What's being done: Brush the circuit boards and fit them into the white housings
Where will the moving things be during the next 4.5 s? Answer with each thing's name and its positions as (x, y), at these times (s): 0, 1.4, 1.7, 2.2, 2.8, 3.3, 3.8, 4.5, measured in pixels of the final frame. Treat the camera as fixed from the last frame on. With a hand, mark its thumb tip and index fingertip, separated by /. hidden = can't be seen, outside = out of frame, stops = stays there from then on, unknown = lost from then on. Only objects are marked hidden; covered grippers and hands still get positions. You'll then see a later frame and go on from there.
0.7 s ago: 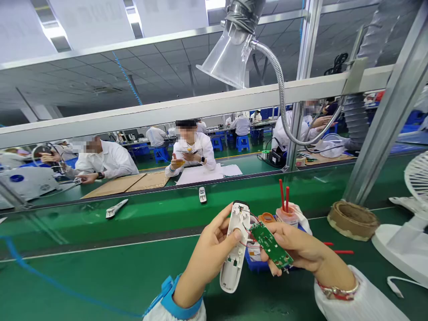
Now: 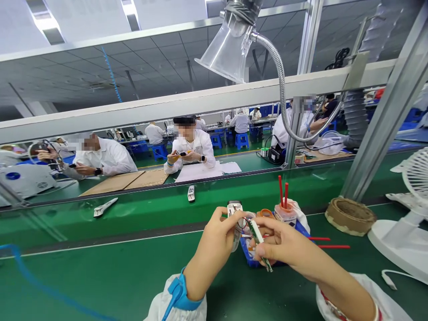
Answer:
white plastic housing: (235, 223) (241, 242) (241, 246) (247, 244) (249, 241) (248, 244) (247, 249) (245, 249)
green circuit board with display: (259, 243) (250, 226) (247, 227) (250, 224) (249, 226) (245, 227) (245, 230) (244, 231)
left hand: (229, 225)/(248, 215) (245, 228)/(251, 219) (243, 229)/(253, 225) (242, 231)/(253, 219) (242, 217)/(234, 201) (247, 221)/(237, 204) (248, 228)/(245, 205) (248, 228)/(246, 217)
right hand: (255, 248)/(246, 223) (243, 229)/(246, 219) (240, 231)/(248, 223) (242, 231)/(248, 222) (242, 232)/(244, 216) (240, 236)/(245, 214) (244, 234)/(246, 215) (251, 234)/(246, 232)

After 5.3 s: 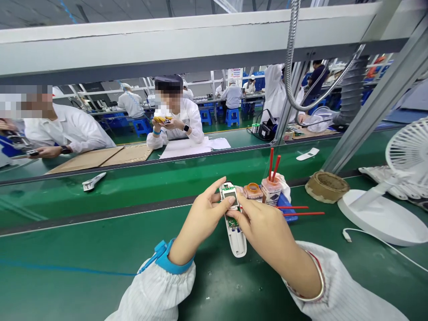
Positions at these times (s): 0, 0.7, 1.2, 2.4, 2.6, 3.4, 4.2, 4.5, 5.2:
white plastic housing: (233, 222) (231, 221) (230, 215) (231, 218) (232, 220) (229, 217) (229, 222) (222, 209) (201, 164)
green circuit board with display: (231, 207) (229, 206) (229, 205) (230, 207) (230, 207) (225, 203) (225, 207) (219, 198) hidden
left hand: (234, 197)/(228, 178) (233, 197)/(224, 177) (232, 197)/(224, 175) (235, 199)/(227, 178) (235, 199)/(227, 178) (228, 193)/(219, 173) (228, 196)/(222, 176) (217, 183)/(210, 170) (206, 161)/(203, 160)
right hand: (231, 210)/(234, 195) (231, 208)/(231, 196) (235, 202)/(233, 193) (237, 196)/(233, 192) (237, 195)/(233, 191) (229, 200)/(224, 189) (224, 213)/(224, 191) (228, 209)/(228, 193) (269, 206)/(261, 209)

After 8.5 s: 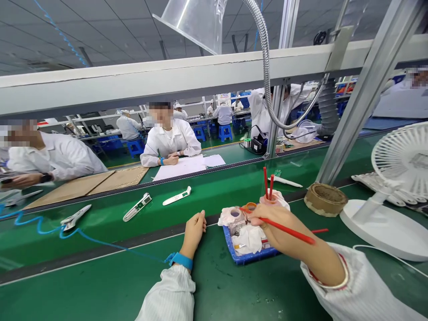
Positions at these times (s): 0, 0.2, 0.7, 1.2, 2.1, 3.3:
red-handled brush: (280, 226) (276, 215) (269, 199) (268, 199) (269, 197) (326, 191)
white housing with wired green circuit board: (286, 181) (286, 181) (286, 181) (286, 181) (286, 181) (202, 184)
left hand: (205, 210)/(205, 223) (206, 210)/(206, 223) (206, 210)/(206, 223) (205, 210)/(206, 223) (214, 196)/(215, 193) (203, 182)/(202, 181)
right hand: (263, 220)/(259, 228) (256, 211)/(255, 222) (250, 200)/(251, 210) (253, 200)/(254, 211) (258, 200)/(265, 213) (313, 181)/(300, 187)

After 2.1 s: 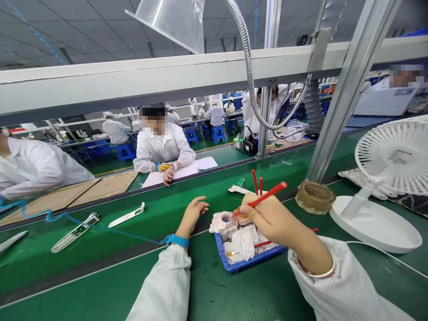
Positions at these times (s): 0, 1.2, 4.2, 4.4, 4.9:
red-handled brush: (259, 200) (310, 187) (367, 220) (363, 233) (246, 277)
white housing with wired green circuit board: (241, 189) (188, 192) (217, 187) stops
left hand: (206, 202)/(207, 198) (193, 187)/(192, 187) (183, 193)/(187, 202) (179, 208)/(184, 216) (175, 234)/(177, 228)
right hand: (246, 207)/(254, 219) (299, 184)/(287, 191) (301, 215)/(291, 222) (302, 228)/(291, 236) (261, 260)/(248, 269)

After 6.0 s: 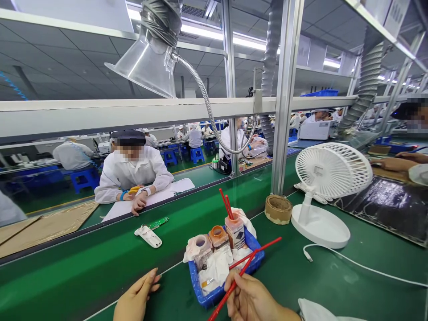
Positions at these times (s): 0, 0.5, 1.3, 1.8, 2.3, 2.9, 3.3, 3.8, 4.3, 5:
red-handled brush: (229, 291) (232, 288) (223, 308) (219, 320) (220, 316) (220, 316) (221, 316) (222, 313) stops
left hand: (155, 271)/(156, 272) (143, 273)/(146, 265) (145, 273)/(147, 262) (145, 287)/(141, 263) (131, 270)/(140, 281) (132, 271)/(138, 289) (135, 267)/(153, 266) (150, 270)/(153, 285) (168, 278)/(168, 273) (166, 273)/(170, 266)

